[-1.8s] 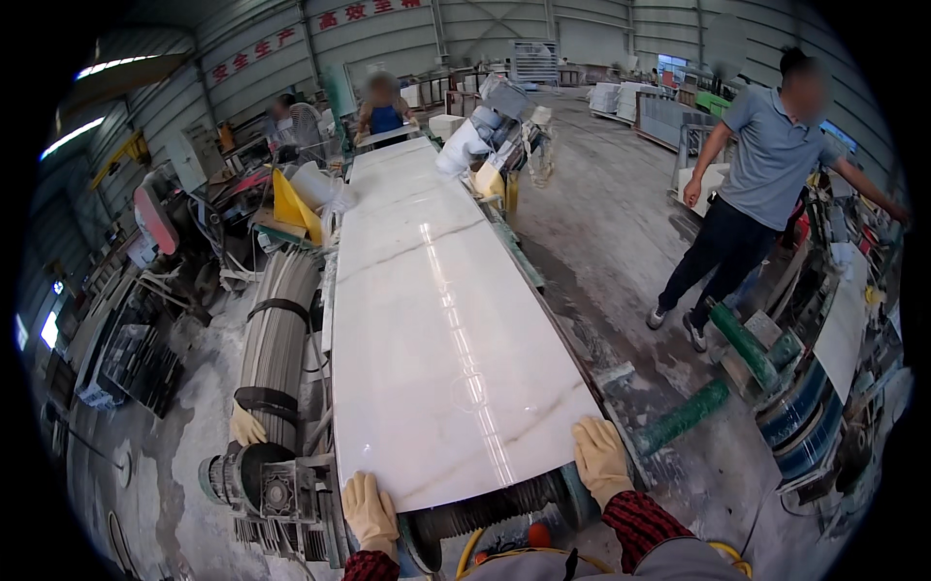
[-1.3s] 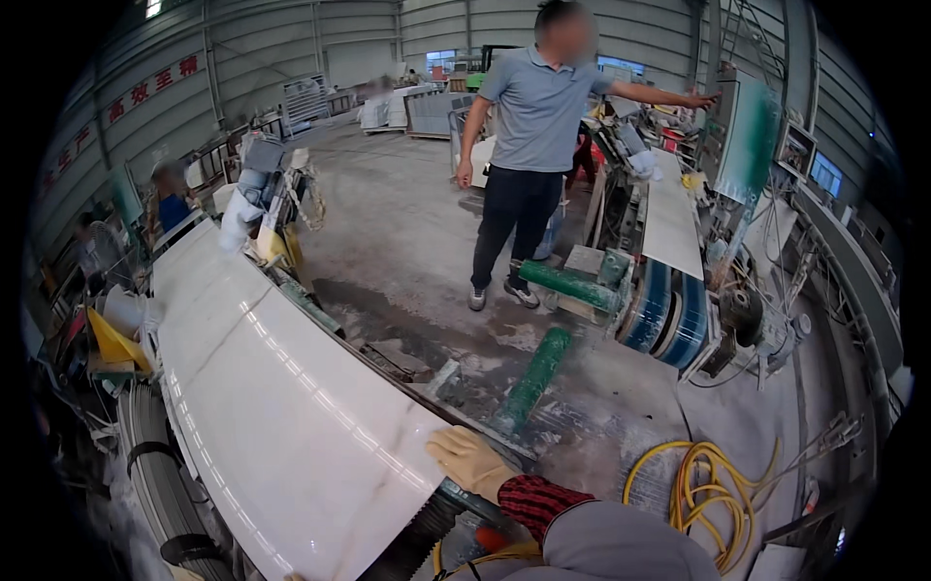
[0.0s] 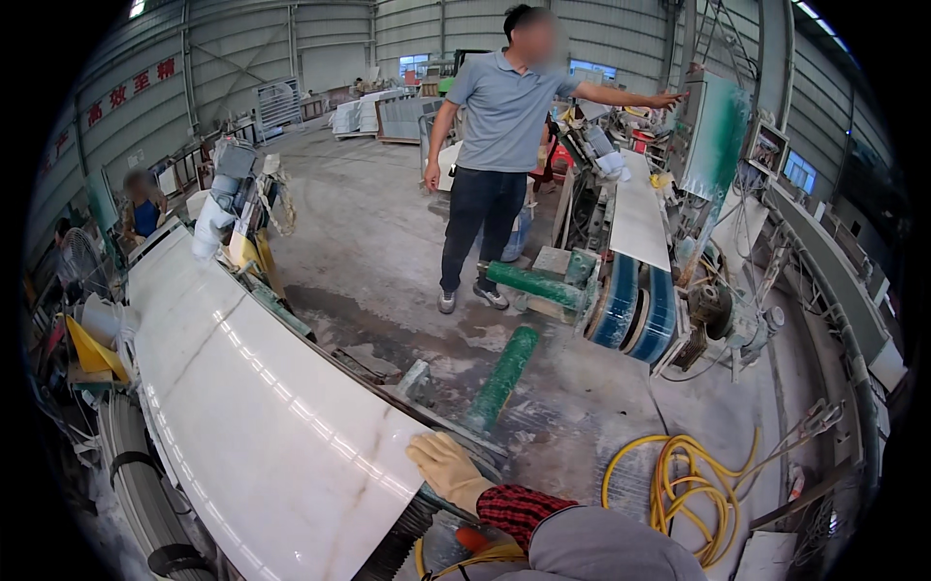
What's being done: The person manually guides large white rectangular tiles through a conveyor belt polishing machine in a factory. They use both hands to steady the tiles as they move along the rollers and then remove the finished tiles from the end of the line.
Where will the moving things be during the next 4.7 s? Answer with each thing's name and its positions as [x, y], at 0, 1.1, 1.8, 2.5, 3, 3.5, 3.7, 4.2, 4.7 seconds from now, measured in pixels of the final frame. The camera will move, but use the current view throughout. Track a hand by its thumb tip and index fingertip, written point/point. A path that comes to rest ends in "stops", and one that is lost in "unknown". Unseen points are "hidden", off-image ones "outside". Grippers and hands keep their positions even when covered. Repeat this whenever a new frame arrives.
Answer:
white marble tile with a brown vein: [310, 487] [331, 509] [362, 507] [375, 519] [407, 510] [561, 333] [607, 329] [627, 343] [627, 322]
left hand: outside outside outside [309, 519]/[289, 517] [337, 572]/[299, 579] [483, 388]/[477, 405] [538, 361]/[536, 375] [575, 347]/[570, 360] [583, 322]/[583, 334]
right hand: [419, 468]/[411, 454] [376, 527]/[374, 530] [401, 546]/[398, 550] [436, 558]/[434, 565] [456, 554]/[447, 553] [612, 353]/[599, 343] [652, 328]/[641, 327] [665, 338]/[655, 350] [664, 331]/[658, 343]

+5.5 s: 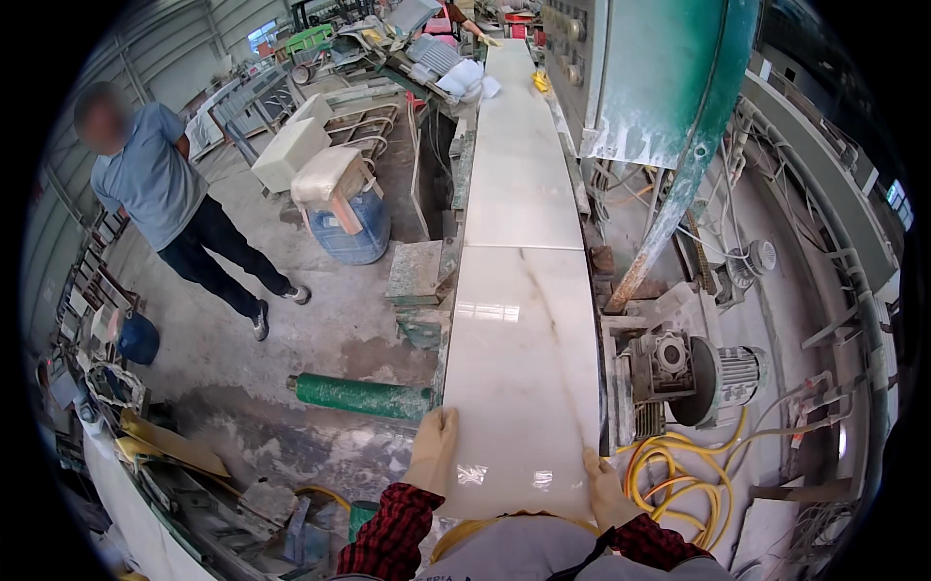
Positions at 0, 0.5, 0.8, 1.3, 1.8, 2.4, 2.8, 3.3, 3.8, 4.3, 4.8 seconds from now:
white marble tile with a brown vein: [522, 372] [525, 362] [525, 363] [514, 369] [525, 380] [537, 406] [527, 409] [471, 381] stops
left hand: [453, 410]/[452, 418] [457, 402]/[445, 413] [459, 395]/[449, 408] [442, 421]/[438, 415] [381, 515]/[376, 510] [393, 567]/[389, 559] outside outside outside outside outside
right hand: [586, 450]/[575, 455] [589, 440]/[575, 448] [588, 432]/[577, 446] [587, 438]/[595, 427] [462, 472]/[445, 447] [577, 459]/[559, 438] [587, 445]/[570, 426] [613, 427]/[609, 404] outside outside [235, 573]/[216, 562]

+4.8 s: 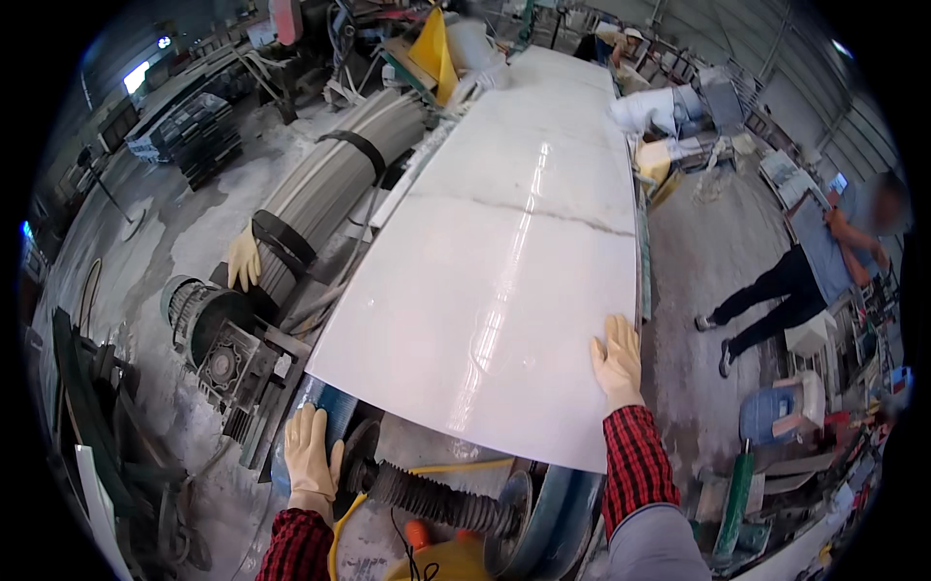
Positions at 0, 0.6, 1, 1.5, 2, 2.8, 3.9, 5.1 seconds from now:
left hand: [335, 445]/[319, 414] [346, 439]/[326, 411] [349, 423]/[328, 393] [351, 392]/[336, 368] [336, 391]/[324, 383] [338, 397]/[328, 380] [334, 408]/[322, 382] [338, 379]/[335, 350]
right hand: [595, 342]/[611, 318] [570, 461]/[599, 440] [568, 492]/[594, 473] [569, 501]/[593, 482] [563, 508]/[585, 492] [582, 489]/[603, 476] [593, 499]/[618, 496] [573, 503]/[591, 505]

